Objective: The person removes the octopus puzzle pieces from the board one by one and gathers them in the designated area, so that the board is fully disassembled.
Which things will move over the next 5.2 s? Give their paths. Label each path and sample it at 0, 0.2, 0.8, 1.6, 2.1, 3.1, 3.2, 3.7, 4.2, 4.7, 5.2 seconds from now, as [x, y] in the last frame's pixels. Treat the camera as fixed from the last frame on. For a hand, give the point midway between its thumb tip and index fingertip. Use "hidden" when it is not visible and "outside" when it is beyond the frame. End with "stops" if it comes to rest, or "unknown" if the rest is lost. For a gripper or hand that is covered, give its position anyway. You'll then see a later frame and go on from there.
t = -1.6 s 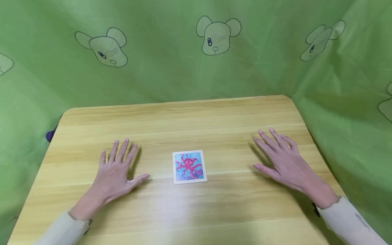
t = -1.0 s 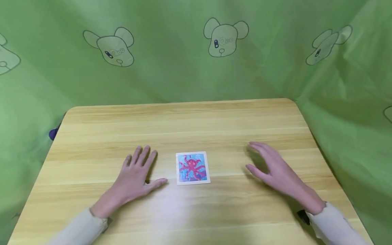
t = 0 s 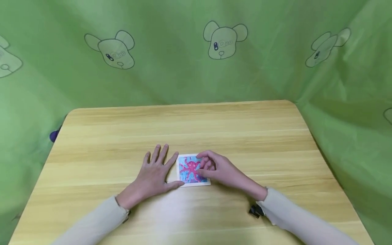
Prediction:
light blue corner puzzle piece with red tentacle tip: [184, 161] [184, 161] [184, 161] [184, 161] [184, 161] [197, 158] [202, 158] [225, 152] stops
right hand: [207, 165] [201, 165] [196, 163] [195, 159] [196, 156] [211, 154] [216, 153] [237, 148] [239, 146] [222, 156] [201, 166]

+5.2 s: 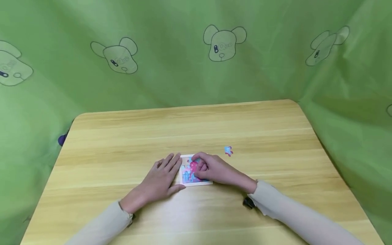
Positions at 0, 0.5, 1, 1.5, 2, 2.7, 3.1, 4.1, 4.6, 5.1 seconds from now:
blue edge puzzle piece with top of octopus head: [194, 162] [194, 162] [194, 162] [195, 160] [194, 160] [193, 160] [193, 160] [200, 157] [227, 149] [240, 150]
right hand: [204, 167] [198, 165] [198, 165] [203, 161] [203, 160] [206, 156] [206, 154] [214, 153] [239, 147] [252, 147]

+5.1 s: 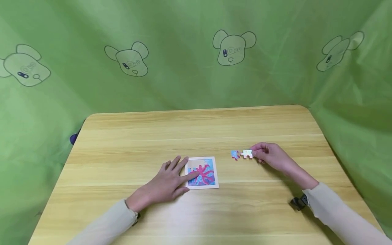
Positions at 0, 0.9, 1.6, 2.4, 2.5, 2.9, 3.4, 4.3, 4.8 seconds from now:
right hand: [259, 151] [261, 151] [242, 157] [215, 169] [215, 169] [214, 170] [214, 168] [216, 165] [226, 160]

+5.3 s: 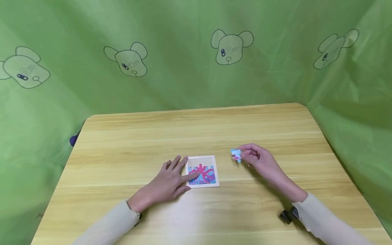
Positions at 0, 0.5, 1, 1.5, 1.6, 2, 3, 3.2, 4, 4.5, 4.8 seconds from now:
light blue corner puzzle piece with red curve: [236, 155] [259, 151] [265, 152] stops
left hand: [204, 179] [204, 180] [204, 179] [204, 179] [204, 179] [204, 179] [204, 179] [203, 175] [200, 171] stops
right hand: [249, 152] [272, 148] [276, 149] [276, 149] [276, 149] [276, 148] [271, 150] [265, 152] [218, 167] [206, 171] [205, 170]

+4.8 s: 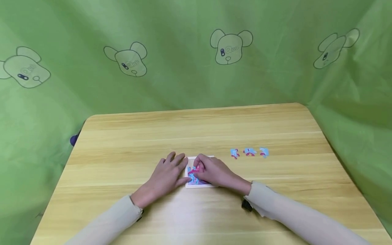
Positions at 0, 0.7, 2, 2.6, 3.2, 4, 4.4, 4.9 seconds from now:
blue edge puzzle piece with red tentacle stripe: [192, 171] [192, 172] [237, 167] [239, 165] stops
right hand: [205, 170] [205, 168] [248, 163] [250, 163] [249, 164] [247, 162] [234, 166] [215, 170]

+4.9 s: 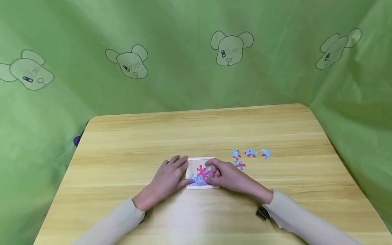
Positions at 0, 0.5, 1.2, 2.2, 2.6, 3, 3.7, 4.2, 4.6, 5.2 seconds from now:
red octopus body puzzle piece: [202, 171] [202, 171] [201, 170] [207, 166] [225, 162] [243, 162] [253, 165] [252, 164] stops
right hand: [216, 171] [211, 172] [211, 169] [220, 165] [238, 161] [255, 160] [264, 162] [263, 163] [261, 166] [261, 162]

